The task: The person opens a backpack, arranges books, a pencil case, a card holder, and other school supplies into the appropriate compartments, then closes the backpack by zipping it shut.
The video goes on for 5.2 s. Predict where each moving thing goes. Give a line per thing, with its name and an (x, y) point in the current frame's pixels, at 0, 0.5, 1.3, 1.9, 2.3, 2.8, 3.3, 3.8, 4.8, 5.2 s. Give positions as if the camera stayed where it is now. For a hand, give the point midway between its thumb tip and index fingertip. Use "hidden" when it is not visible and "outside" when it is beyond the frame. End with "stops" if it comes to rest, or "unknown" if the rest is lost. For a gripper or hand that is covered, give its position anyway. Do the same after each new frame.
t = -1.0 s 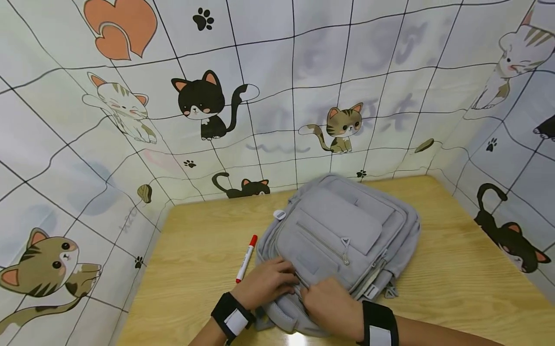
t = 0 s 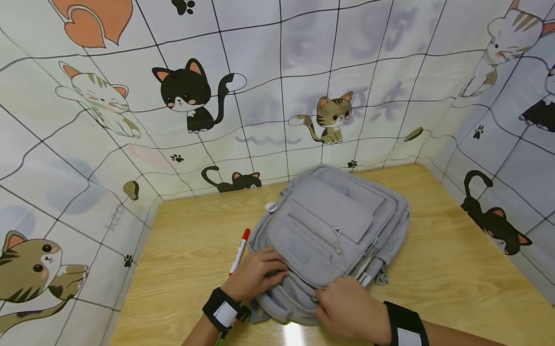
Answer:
gray backpack: (328, 241) (328, 242) (328, 242) (328, 242) (328, 241) (326, 243) (326, 249) (319, 253) stops
left hand: (292, 274) (290, 275) (289, 276) (288, 277) (287, 277) (281, 229) (288, 248) (290, 275) (328, 233) unknown
right hand: (329, 308) (350, 304) (379, 276) (391, 258) (390, 249) (397, 206) (379, 193) (344, 182) (366, 223) (375, 244)

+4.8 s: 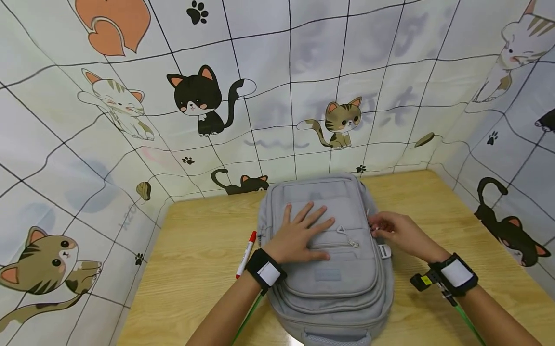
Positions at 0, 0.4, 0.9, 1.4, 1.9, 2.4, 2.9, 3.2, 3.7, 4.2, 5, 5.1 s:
right hand: (374, 229) (384, 250) (387, 274) (385, 297) (370, 313) (355, 306) (353, 300) (363, 293) (364, 290) (367, 289) (364, 258) (364, 256)

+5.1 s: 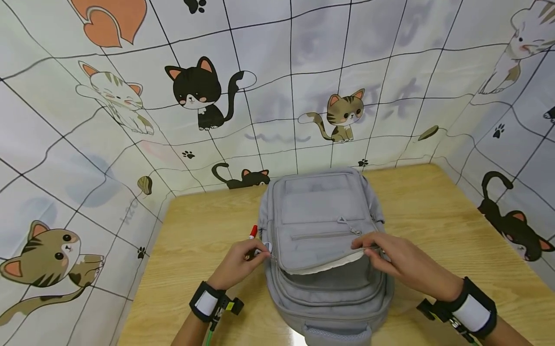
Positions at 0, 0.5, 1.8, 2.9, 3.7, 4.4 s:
white marker with red cap: (251, 237) (251, 237) (246, 249) (345, 249) hidden hidden
left hand: (273, 257) (273, 230) (246, 259) (330, 245) (324, 233) (331, 226)
right hand: (365, 252) (368, 249) (360, 195) (360, 196) (363, 199) (363, 201)

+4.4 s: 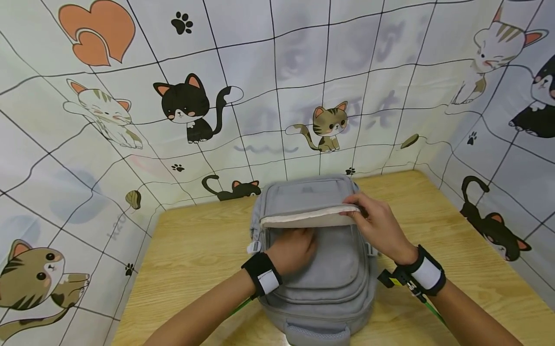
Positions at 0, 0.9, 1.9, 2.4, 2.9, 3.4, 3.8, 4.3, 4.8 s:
left hand: (320, 232) (261, 238) (267, 231) (265, 235) (264, 250) (265, 270) (270, 282) (285, 290) (280, 288)
right hand: (349, 207) (338, 261) (289, 225) (268, 224) (268, 224) (268, 224) (268, 224) (269, 224) (280, 287)

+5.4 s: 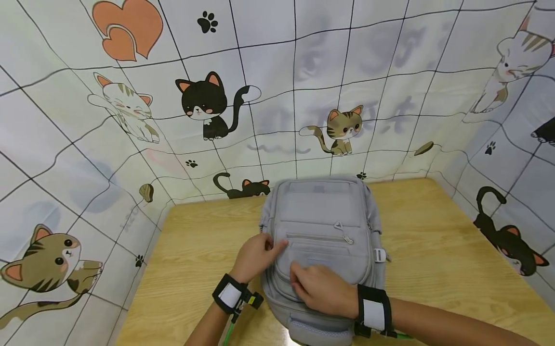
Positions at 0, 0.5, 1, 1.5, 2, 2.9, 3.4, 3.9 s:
left hand: (282, 247) (279, 252) (274, 258) (276, 257) (337, 297) stops
right hand: (297, 286) (311, 292) (328, 296) (347, 294) (352, 294) (378, 257) (368, 230) (359, 188)

